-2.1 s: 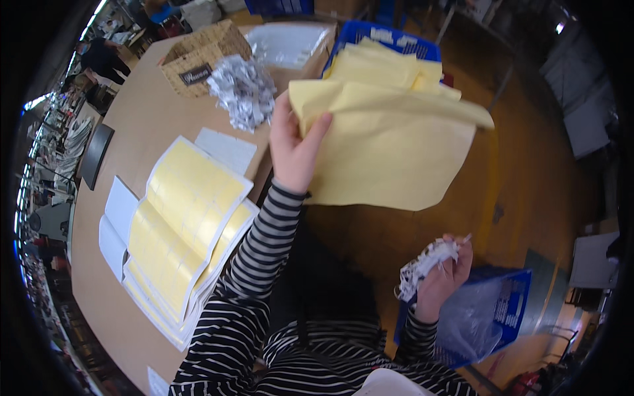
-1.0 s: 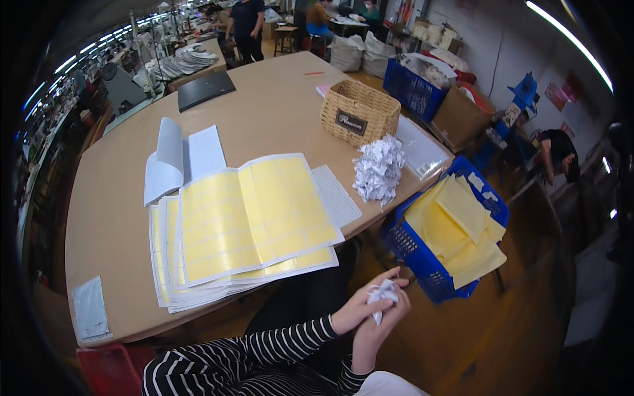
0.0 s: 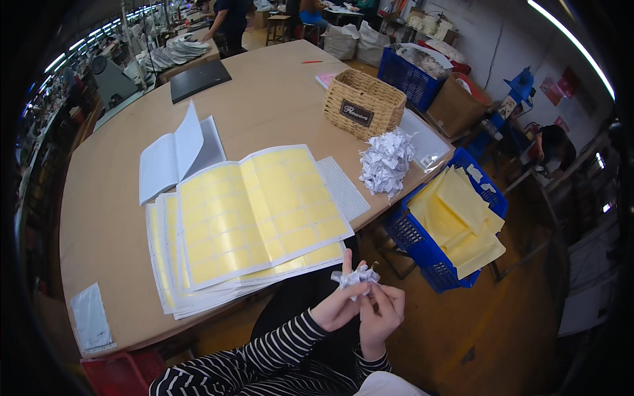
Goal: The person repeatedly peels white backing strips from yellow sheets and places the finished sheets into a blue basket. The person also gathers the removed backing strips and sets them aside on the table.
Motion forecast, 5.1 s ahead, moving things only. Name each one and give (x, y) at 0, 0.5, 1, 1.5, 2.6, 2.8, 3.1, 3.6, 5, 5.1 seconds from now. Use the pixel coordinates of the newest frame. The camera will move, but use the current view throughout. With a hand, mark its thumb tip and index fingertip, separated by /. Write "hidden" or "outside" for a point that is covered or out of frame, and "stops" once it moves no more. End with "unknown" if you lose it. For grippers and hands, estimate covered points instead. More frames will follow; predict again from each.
bunch of white backing strips: (356, 278) (455, 187) (409, 172) hidden hidden hidden hidden hidden hidden hidden
yellow sheet: (260, 213) (260, 213) (260, 213) (255, 217) (245, 222) (245, 222) (242, 226) (276, 191) (405, 303) (408, 301)
left hand: (363, 285)/(348, 250) (257, 272)/(256, 242) (187, 266)/(183, 255) (199, 273)/(182, 266) (180, 279)/(171, 278) (177, 277)/(165, 274) (164, 266)/(156, 265) (312, 290)/(317, 278) (448, 329)/(460, 318) (452, 329)/(465, 318)
right hand: (364, 294)/(375, 281) (461, 196)/(470, 186) (411, 188)/(414, 184) (439, 185)/(444, 181) (433, 278)/(433, 276) (427, 283)/(427, 279) (429, 285)/(427, 283) (433, 300)/(430, 294) (453, 309)/(456, 304) (453, 308)/(456, 304)

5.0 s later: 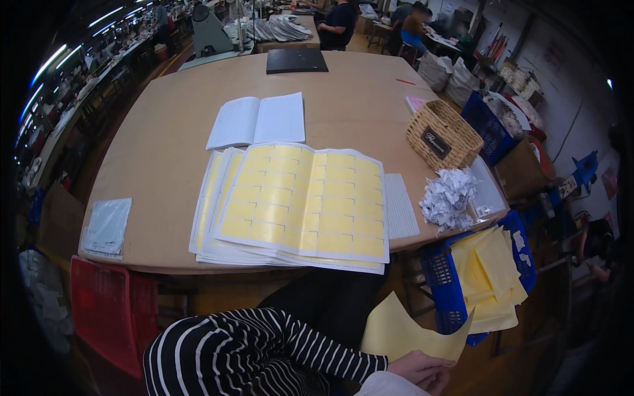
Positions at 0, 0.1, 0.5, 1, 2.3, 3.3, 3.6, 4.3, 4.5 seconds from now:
yellow sheet: (411, 337) (414, 336) (455, 318) (405, 321) (378, 313) (363, 342) (379, 359) (369, 331) (357, 332)
bunch of white backing strips: hidden hidden hidden hidden (430, 363) (425, 338) (444, 378) (356, 322) (366, 325)
left hand: (441, 372)/(455, 366) (445, 373)/(460, 368) (462, 372)/(475, 369) (404, 343)/(419, 334) (344, 299)/(349, 302) (310, 331)/(320, 330) (322, 335)/(332, 334) (324, 325)/(331, 326) (318, 323)/(326, 322)
right hand: (454, 355)/(458, 352) (453, 355)/(458, 352) (449, 358)/(453, 356) (398, 351)/(400, 345) (450, 367)/(450, 360) (440, 346)/(443, 346) (458, 381)/(460, 386) (341, 335)/(344, 330) (366, 340)/(369, 336)

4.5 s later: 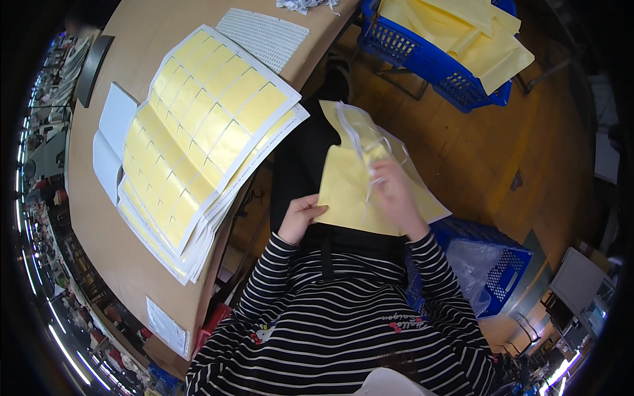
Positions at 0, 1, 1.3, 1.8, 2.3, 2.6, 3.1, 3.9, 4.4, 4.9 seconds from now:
yellow sheet: (369, 178) (385, 190) (395, 164) (376, 164) (376, 179) (374, 159) (360, 152) (345, 158) (355, 147) (353, 137)
bunch of white backing strips: (367, 168) (465, 167) (496, 155) (479, 127) (520, 171) (553, 185) (503, 138) (408, 153) (421, 149) (409, 167)
left hand: (324, 208)/(332, 198) (340, 140)/(350, 127) (328, 141)/(336, 137) (293, 158)/(305, 149) (281, 163)/(289, 156) (260, 159)/(265, 151) (270, 166)/(276, 158) (260, 176)/(280, 166) (332, 187)/(332, 178) (335, 172)/(334, 167)
right hand: (382, 183)/(380, 177) (504, 174)/(501, 163) (505, 169)/(527, 158) (502, 130)/(500, 119) (543, 180)/(546, 174) (578, 200)/(579, 204) (458, 188)/(455, 157) (404, 218)/(383, 206) (406, 204)/(395, 194) (407, 218)/(396, 206)

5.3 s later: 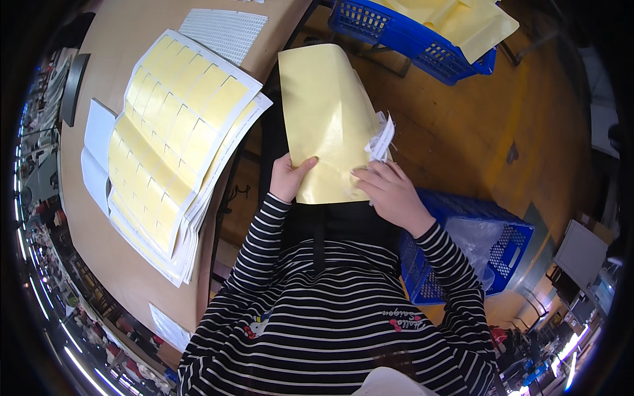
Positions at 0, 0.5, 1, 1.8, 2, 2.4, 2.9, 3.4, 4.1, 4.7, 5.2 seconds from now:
yellow sheet: (327, 121) (328, 143) (328, 149) (338, 154) (326, 166) (331, 159) (364, 156) (412, 163) (451, 106) (376, 131) (357, 144)
bunch of white backing strips: (380, 141) (404, 116) (445, 141) (478, 162) (481, 169) (461, 164) (488, 127) (552, 76) (583, 130) (333, 113) (353, 70)
left hand: (315, 159)/(313, 154) (283, 185)/(282, 177) (281, 188)/(279, 179) (259, 202)/(259, 192) (245, 217)/(246, 211) (280, 226)/(270, 216) (400, 61)/(394, 61) (522, 77)/(520, 66) (366, 143)/(373, 131) (313, 167)/(318, 158) (321, 156)/(328, 148)
right hand: (374, 191)/(360, 183) (382, 161)/(367, 132) (457, 152)/(463, 141) (507, 175)/(506, 169) (530, 180)/(534, 171) (492, 149)/(489, 113) (496, 147)/(511, 122) (536, 83)/(551, 67) unknown

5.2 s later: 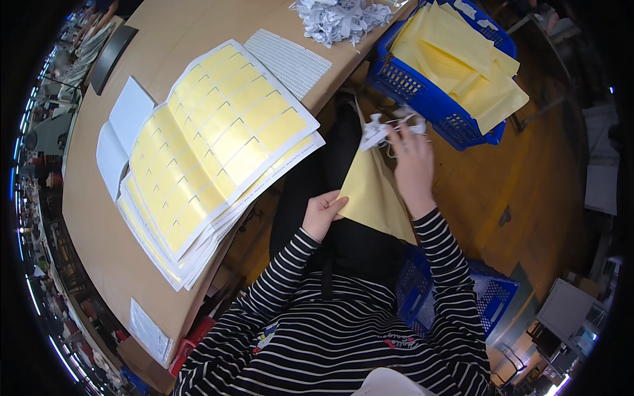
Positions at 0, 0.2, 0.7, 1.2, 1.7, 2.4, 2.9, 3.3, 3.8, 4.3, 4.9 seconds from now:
yellow sheet: (374, 193) (372, 195) (375, 153) (468, 99) (462, 48) stops
bunch of white backing strips: (388, 129) (406, 129) (526, 119) (520, 225) (481, 211) (438, 163) (255, 125) (370, 196) (318, 156) (377, 193) (328, 178)
left hand: (345, 198)/(350, 192) (348, 211)/(354, 204) (323, 205)/(327, 197) (403, 103)/(413, 82) (438, 30)/(429, 14) (441, 160)/(437, 150) (242, 116)/(234, 96) (365, 201)/(370, 175) (311, 151)/(305, 128) (375, 200)/(377, 180) (337, 172)/(337, 157)
right hand: (401, 153)/(391, 129) (422, 150)/(411, 125) (529, 140)/(541, 123) (516, 238)/(527, 234) (470, 224)/(483, 214) (427, 163)/(423, 143) (368, 206)/(380, 186) (363, 195)/(392, 150) (356, 216)/(391, 161) (387, 192)/(392, 180) (427, 212)/(454, 184)

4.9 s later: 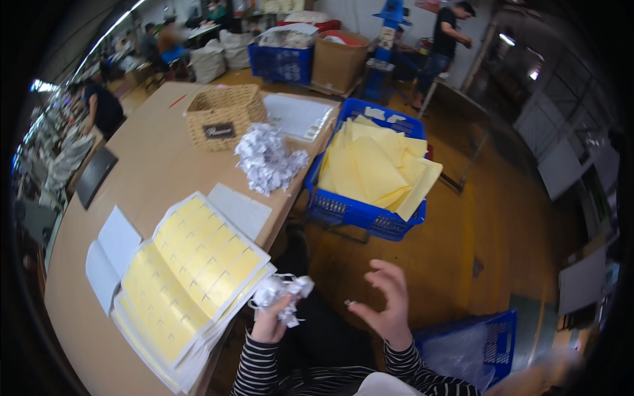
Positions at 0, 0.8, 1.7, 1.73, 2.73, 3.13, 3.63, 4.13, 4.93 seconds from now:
bunch of white backing strips: (281, 294) (248, 269) (308, 124) (300, 130) (280, 154) stops
yellow sheet: (188, 277) (188, 277) (188, 277) (188, 277) (188, 277) (188, 277) (188, 277) (188, 279) (261, 284)
left hand: (289, 290)/(288, 280) (227, 298)/(236, 269) (315, 325)/(320, 321) (314, 325)/(320, 322) (310, 324)/(316, 321) (309, 325)/(316, 322) (307, 324)/(314, 321) (251, 305)/(241, 282) (253, 365)/(242, 361)
right hand: (355, 298)/(364, 273) (326, 247)/(350, 190) (322, 119)/(329, 109) (314, 127)/(321, 117) (300, 166)/(298, 161) (305, 155)/(306, 153) (320, 159)/(318, 155) (330, 269)/(325, 265) (363, 255)/(358, 248)

